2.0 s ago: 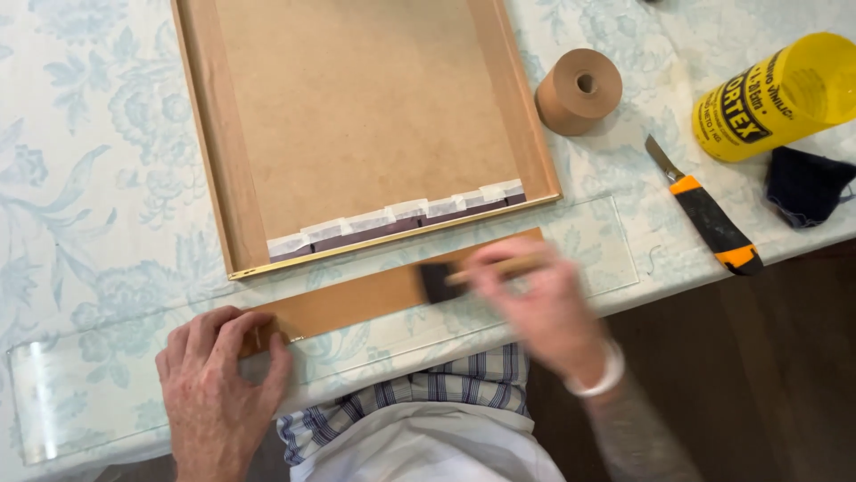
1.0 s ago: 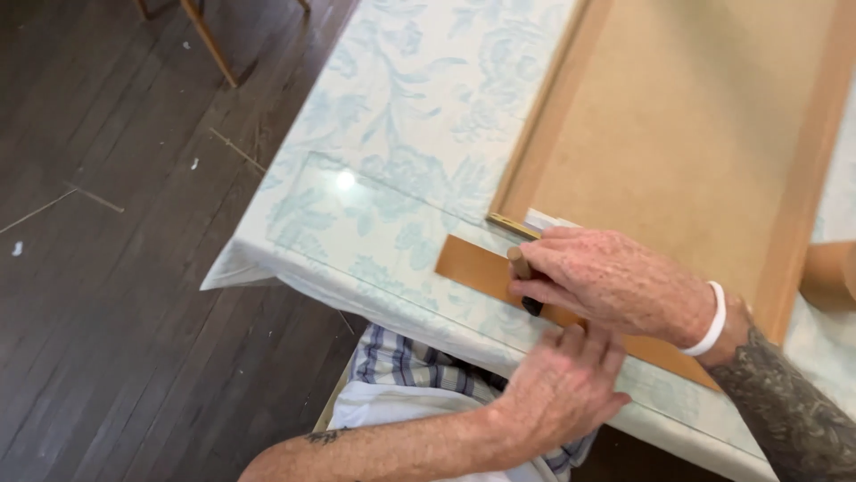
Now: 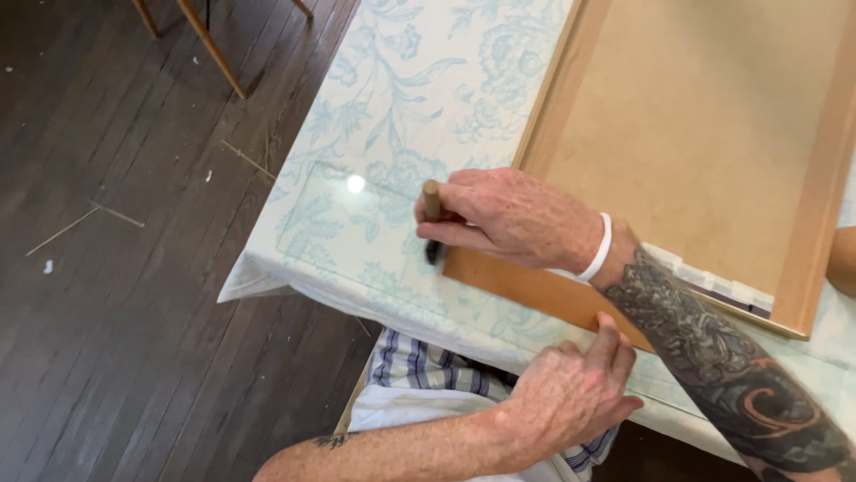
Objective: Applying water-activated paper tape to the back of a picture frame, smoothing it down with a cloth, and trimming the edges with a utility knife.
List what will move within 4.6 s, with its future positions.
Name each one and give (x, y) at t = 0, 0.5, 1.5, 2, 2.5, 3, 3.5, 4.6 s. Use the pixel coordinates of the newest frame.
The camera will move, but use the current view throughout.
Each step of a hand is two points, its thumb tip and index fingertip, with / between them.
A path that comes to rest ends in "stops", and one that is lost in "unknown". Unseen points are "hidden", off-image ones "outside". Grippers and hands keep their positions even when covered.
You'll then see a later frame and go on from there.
foam brush with wooden handle: (433, 222) (431, 251) outside hidden hidden hidden hidden outside
strip of brown paper tape: (578, 303) (572, 308) (617, 318) (637, 320) (636, 337) (637, 340) (664, 291) (655, 269)
left hand: (643, 403)/(614, 337) (635, 388)/(610, 340) (613, 337)/(626, 317) (640, 341)/(648, 319) (633, 345)/(643, 321) (512, 308)/(512, 259) (523, 237)/(530, 187) (526, 213)/(532, 171)
right hand: (434, 235)/(443, 227) (433, 266)/(444, 253) outside (680, 382)/(746, 355) (766, 403)/(777, 396) (771, 395)/(784, 382) (798, 347)/(801, 342) (793, 325)/(794, 323)

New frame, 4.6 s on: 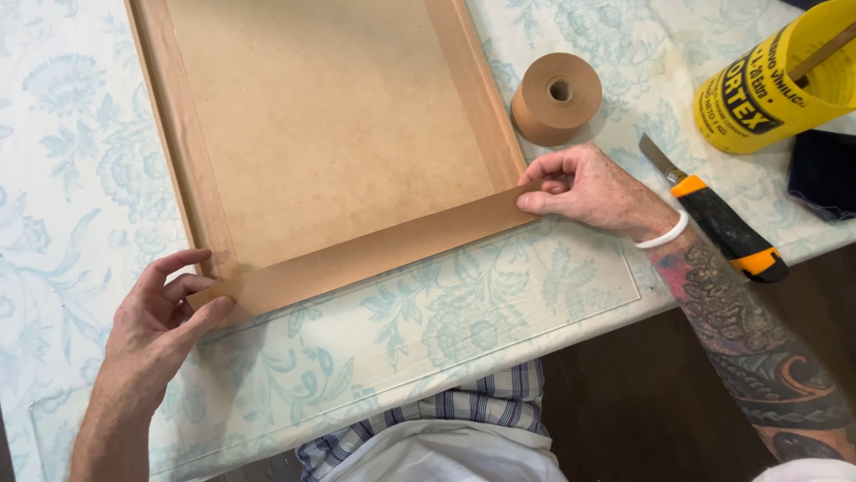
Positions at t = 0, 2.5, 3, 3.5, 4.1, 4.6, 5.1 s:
strip of brown paper tape: (374, 252) (448, 222) (431, 230) (415, 241) (402, 248) (374, 263) (372, 260)
left hand: (225, 300)/(211, 256) (223, 305)/(211, 261) (225, 314)/(205, 273) (214, 328)/(206, 324) (200, 335)/(199, 333) (325, 320)/(311, 295) (327, 319)/(317, 294)
right hand: (519, 204)/(521, 199) (606, 181)/(608, 172) (600, 188)/(603, 173) (590, 198)/(593, 173) (572, 204)/(586, 176) (389, 325)/(369, 308) (391, 314)/(371, 298)

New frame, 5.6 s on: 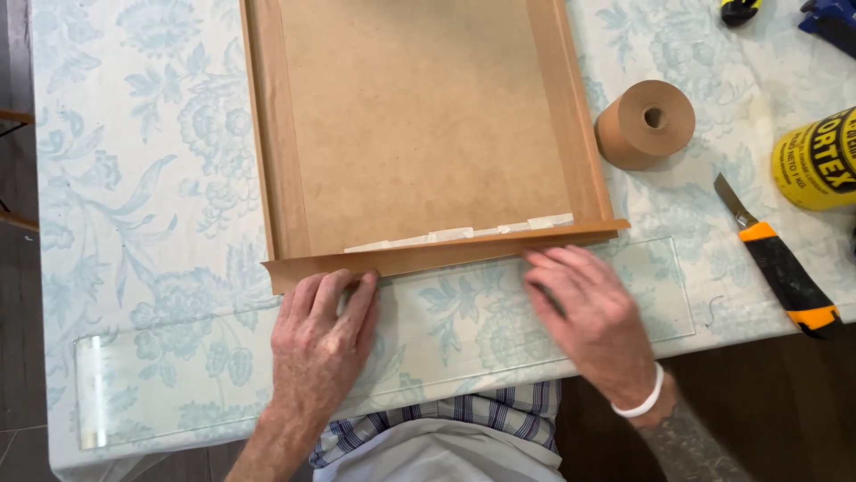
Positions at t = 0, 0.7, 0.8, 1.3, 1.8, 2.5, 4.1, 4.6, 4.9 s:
left hand: (371, 283)/(371, 277) (452, 269)/(449, 277) (454, 267)/(448, 277) (450, 268)/(447, 278) (445, 267)/(448, 272) (536, 255)/(542, 256) (273, 313)/(281, 267) (274, 300)/(263, 261) (265, 279)/(269, 257)
right hand: (526, 294)/(528, 273) (503, 255)/(500, 254) (504, 255)/(500, 254) (524, 250)/(520, 251) (599, 241)/(595, 239) (584, 246)/(586, 239) (645, 242)/(629, 221) (648, 164)/(670, 99) unknown

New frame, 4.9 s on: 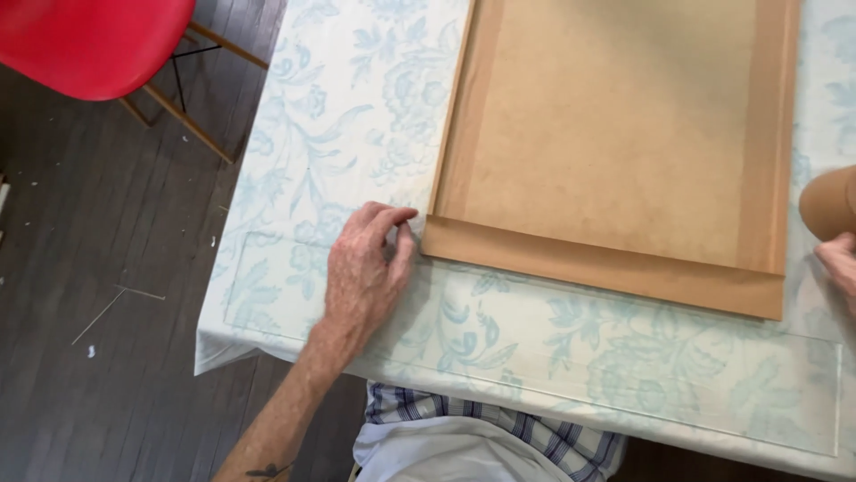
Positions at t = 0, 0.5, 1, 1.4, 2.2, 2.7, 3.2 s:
left hand: (409, 230)/(418, 212) (442, 151)/(430, 126) (425, 151)/(428, 125) (440, 157)/(432, 130) (429, 171)/(419, 139) (423, 292)/(425, 234) (432, 293)/(426, 236)

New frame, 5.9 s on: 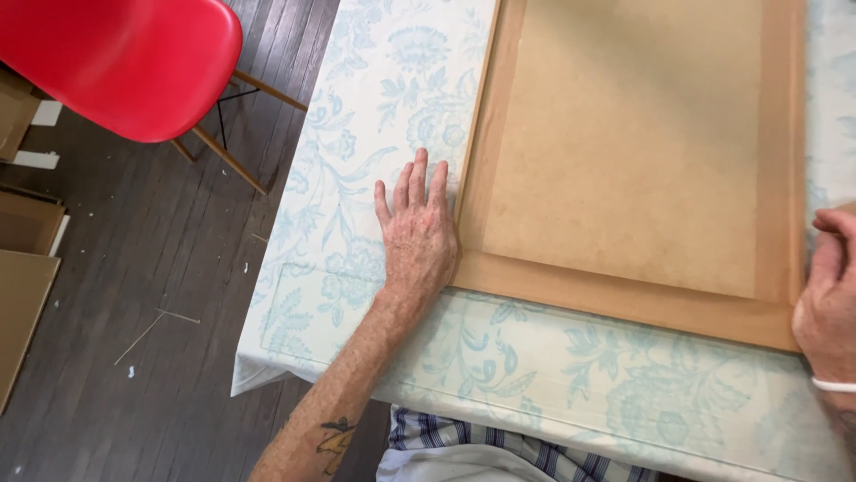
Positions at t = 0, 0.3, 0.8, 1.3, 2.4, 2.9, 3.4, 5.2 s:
left hand: (442, 212)/(442, 164) (411, 198)/(415, 160) (453, 204)/(454, 150) (423, 206)/(426, 204) (450, 291)/(442, 275) (438, 298)/(438, 297) (512, 415)/(525, 398) (442, 303)/(446, 278)

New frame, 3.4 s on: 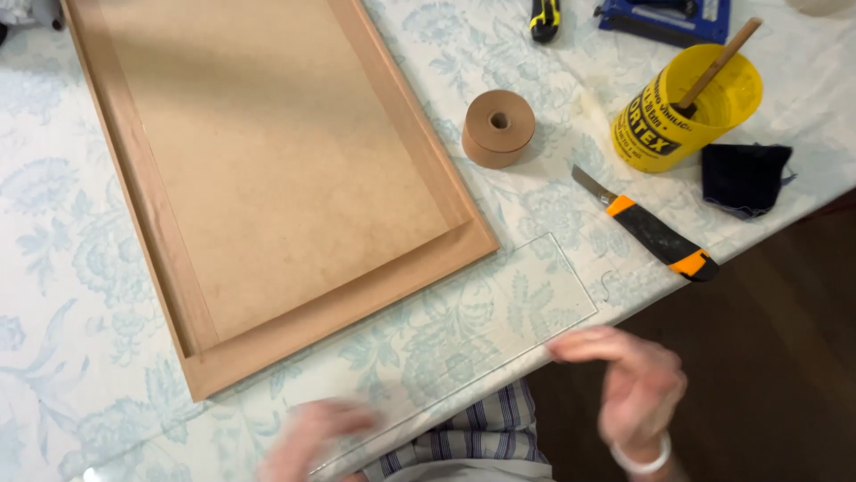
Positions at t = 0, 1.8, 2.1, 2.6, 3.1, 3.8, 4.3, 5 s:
orange and black utility knife: (650, 230) hidden (524, 280) (224, 460) (216, 453) (207, 455) (211, 452) (205, 469)
left hand: (356, 457)/(361, 431) (182, 435)/(165, 411) (188, 396)/(165, 379) (181, 404)/(148, 377) (184, 399)/(155, 369) (172, 395)/(148, 371) (164, 391)/(143, 380) (174, 395)/(151, 371)

